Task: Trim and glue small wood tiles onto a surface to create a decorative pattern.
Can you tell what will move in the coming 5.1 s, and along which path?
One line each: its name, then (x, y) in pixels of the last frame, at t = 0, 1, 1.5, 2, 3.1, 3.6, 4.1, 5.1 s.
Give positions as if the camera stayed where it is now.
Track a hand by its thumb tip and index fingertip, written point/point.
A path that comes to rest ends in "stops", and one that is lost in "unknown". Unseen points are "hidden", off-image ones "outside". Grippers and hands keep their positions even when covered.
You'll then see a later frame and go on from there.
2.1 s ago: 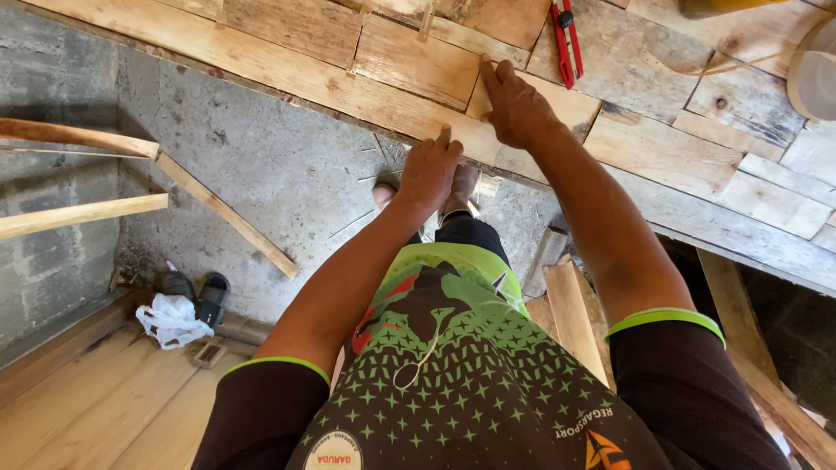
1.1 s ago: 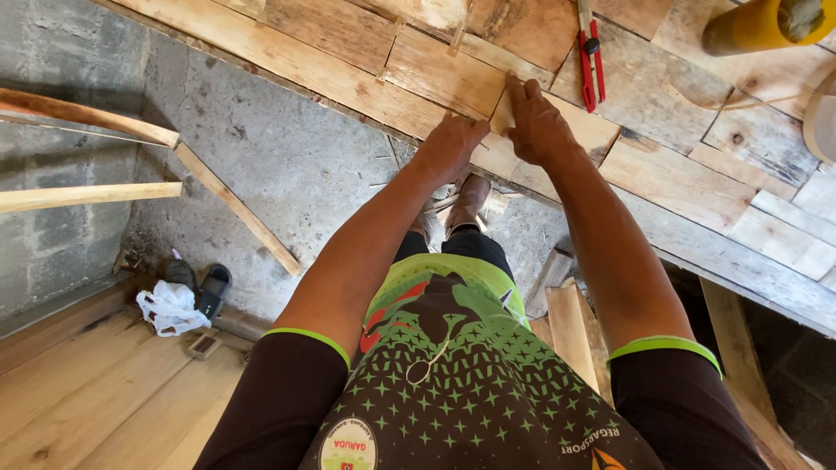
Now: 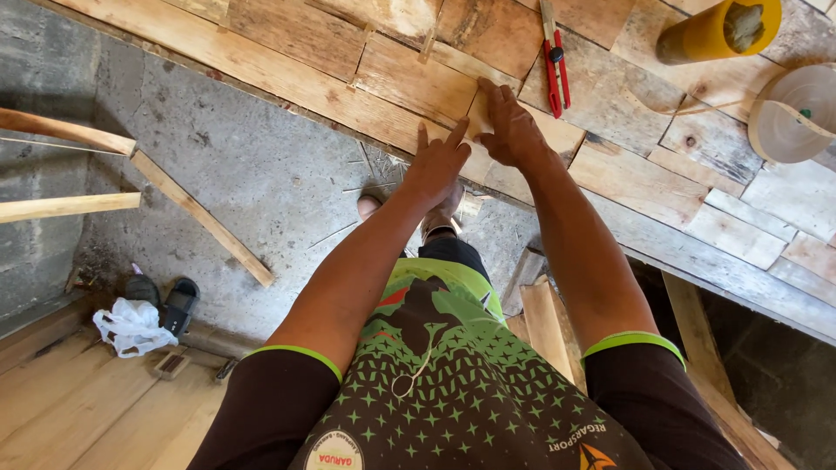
red utility knife: (554, 60) (565, 66) (518, 152) (515, 154) (611, 137) (620, 126) (596, 144) (596, 144)
left hand: (451, 167)/(460, 154) (452, 170)/(465, 141) (449, 173)/(464, 160) (449, 171)/(463, 164) (452, 171)/(464, 164) (448, 171)/(462, 163) (447, 171)/(476, 148) (440, 170)/(435, 171)
right hand: (476, 141)/(483, 78) (566, 82)/(580, 69) (525, 165)/(519, 145) (534, 163)/(512, 147) (599, 153)/(618, 125) (608, 143)/(625, 118) (469, 150)/(463, 107) (475, 139)/(465, 102)

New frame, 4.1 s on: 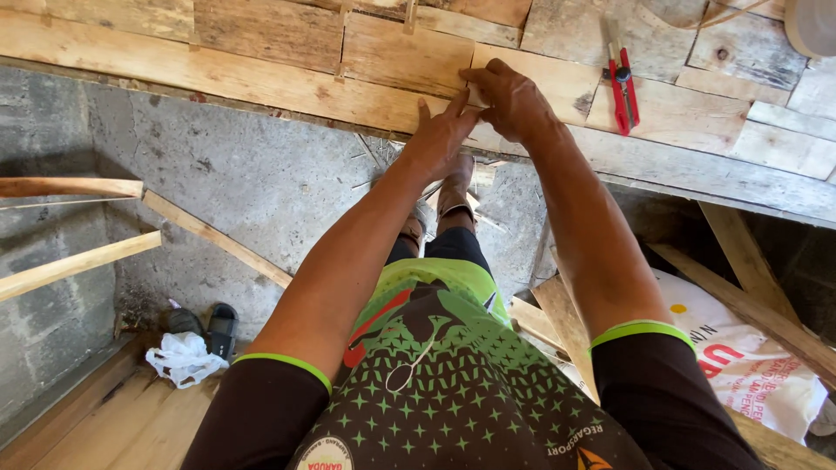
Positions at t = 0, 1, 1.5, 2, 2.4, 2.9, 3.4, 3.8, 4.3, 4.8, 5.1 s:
strip of brown tape: hidden (451, 154) (479, 129) (472, 126) (474, 130) (472, 132) (471, 133) (471, 138) (476, 151) (475, 138) (474, 140)
left hand: (456, 142)/(482, 111) (449, 142)/(444, 144) (463, 98)/(462, 106) (462, 104)/(459, 108) (467, 106)/(461, 111) (459, 105)/(439, 110) (450, 101)/(435, 103) (453, 109)/(434, 106) (458, 109)/(432, 112) (466, 96)/(435, 109) (467, 99)/(431, 110)
right hand: (475, 115)/(462, 69) (480, 101)/(463, 63) (473, 109)/(465, 64) (468, 98)/(467, 83) (467, 90)/(468, 82) (470, 90)/(473, 79) (460, 83)/(473, 74) (467, 87)/(482, 68) (457, 102)/(488, 75) (458, 94)/(490, 65) (460, 100)/(488, 65)

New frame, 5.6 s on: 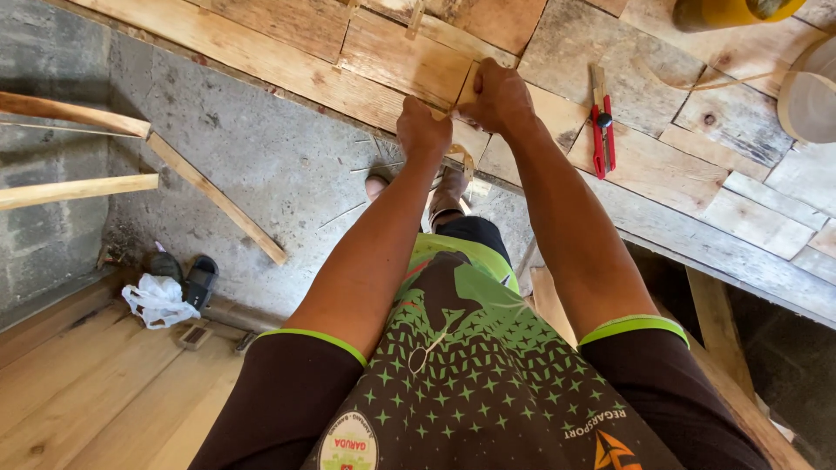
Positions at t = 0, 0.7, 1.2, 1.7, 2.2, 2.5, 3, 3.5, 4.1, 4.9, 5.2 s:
red utility knife: (602, 124) (602, 124) (602, 124) (602, 124) (578, 129) (499, 133) (485, 131) (488, 128) (549, 89) (552, 136) (552, 136)
strip of brown tape: (458, 151) (459, 147) (460, 139) (464, 139) (463, 140) (460, 137) (458, 139) (457, 137) (422, 159) (393, 188) (397, 191)
left hand: (451, 116)/(423, 109) (454, 112)/(421, 104) (458, 102)/(418, 95) (456, 97)/(415, 94) (451, 101)/(427, 94) (440, 112)/(421, 99) (437, 113)/(422, 101) (439, 112)/(420, 101) (391, 151)/(373, 150) (356, 184)/(339, 182) (344, 207)/(327, 203)
right hand: (454, 113)/(481, 93) (448, 118)/(483, 86) (450, 106)/(482, 76) (579, 104)/(612, 86) (565, 122)/(578, 112) (499, 135)/(506, 116) (489, 132)/(495, 123) (498, 131)/(499, 123) (531, 107)/(558, 83) (450, 183)/(465, 134) (472, 154)/(443, 138)

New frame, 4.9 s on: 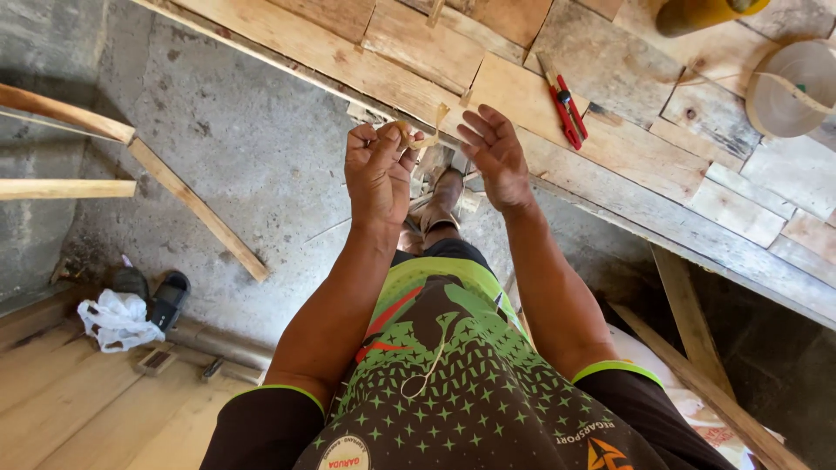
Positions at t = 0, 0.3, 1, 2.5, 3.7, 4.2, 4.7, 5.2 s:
strip of brown tape: (426, 138) (426, 147) (408, 187) hidden (485, 137) stops
left hand: (393, 132)/(374, 135) (386, 146)/(367, 146) (372, 193)/(353, 191) (442, 174)/(442, 147) (483, 136)/(483, 150) (486, 134)/(485, 156) (488, 126)/(483, 156) (479, 136)/(480, 157)
right hand: (469, 151)/(481, 107) (492, 118)/(463, 109) (444, 144)/(444, 132) (608, 189)/(639, 192) (496, 119)/(515, 99) (490, 120)/(509, 100) (489, 118)/(507, 101) (489, 115)/(511, 78)

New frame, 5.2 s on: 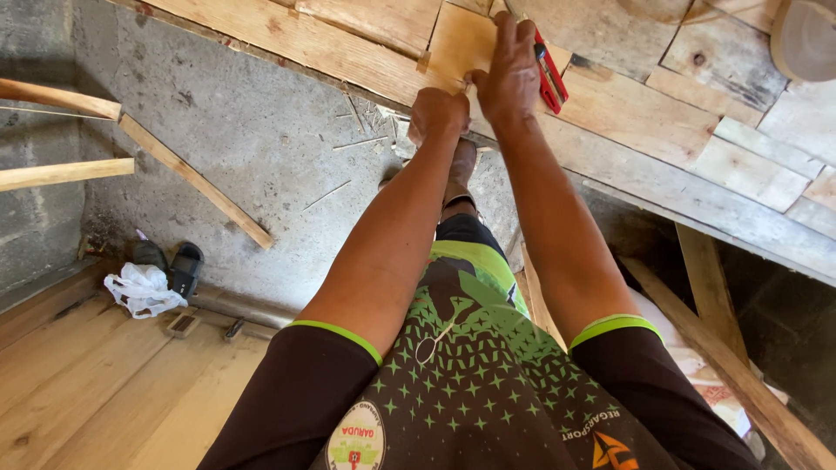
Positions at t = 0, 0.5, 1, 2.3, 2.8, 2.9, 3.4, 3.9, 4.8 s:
red utility knife: (545, 63) (545, 63) (545, 63) (545, 63) (545, 63) (545, 63) (530, 48) (490, 123) (486, 131)
strip of brown tape: (464, 87) (469, 89) (466, 105) (453, 115) (453, 107) (452, 106) (446, 112) (445, 122) (443, 127)
left hand: (462, 91)/(464, 115) (467, 91)/(465, 120) (467, 108)/(457, 136) (444, 110)/(446, 127) (445, 113)/(445, 119) (443, 111)/(444, 118) (442, 112)/(446, 121) stops
right hand: (472, 66)/(493, 19) (461, 76)/(505, 43) (462, 78)/(507, 48) (452, 114)/(485, 60) (459, 123)/(476, 65) (461, 124)/(475, 66) (524, 83)/(544, 54) (505, 142)/(510, 124) (509, 143)/(507, 128)

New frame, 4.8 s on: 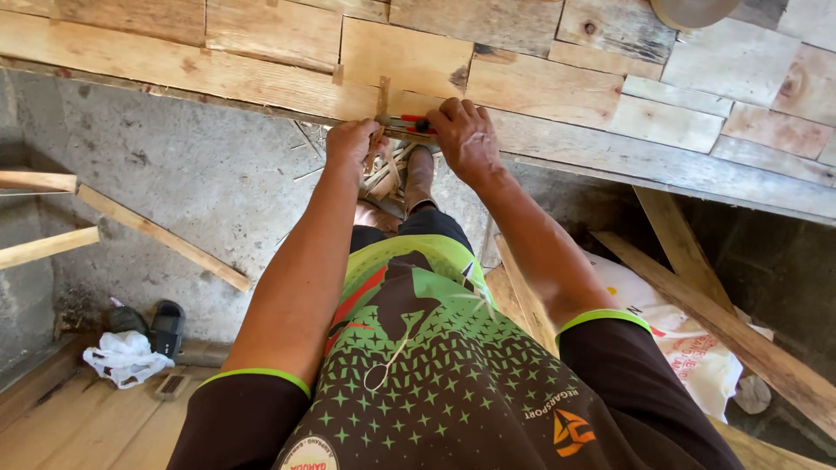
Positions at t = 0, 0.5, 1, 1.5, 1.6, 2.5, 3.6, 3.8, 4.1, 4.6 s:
red utility knife: (414, 124) (418, 124) (426, 127) (463, 75) (463, 74) (496, 64) stops
strip of brown tape: (381, 131) (385, 150) (385, 144) (322, 162) (311, 179) (280, 228) (220, 203) (215, 174) (223, 123) (245, 22)
left hand: (376, 122)/(380, 129) (382, 127)/(386, 136) (385, 128)/(390, 133) (311, 135)/(315, 137) (294, 154)/(298, 154) (258, 214)/(267, 212) (194, 194)/(205, 188) (181, 166)/(196, 159) (199, 99)/(211, 103) (243, 7)/(240, 5)
right hand: (436, 131)/(430, 117) (434, 132)/(431, 121) (441, 135)/(435, 122) (470, 98)/(471, 77) (464, 100)/(470, 74) (390, 111)/(412, 98) (390, 104)/(417, 89) (403, 100)/(418, 82) (406, 57)/(431, 68) (397, 27)/(411, 37)

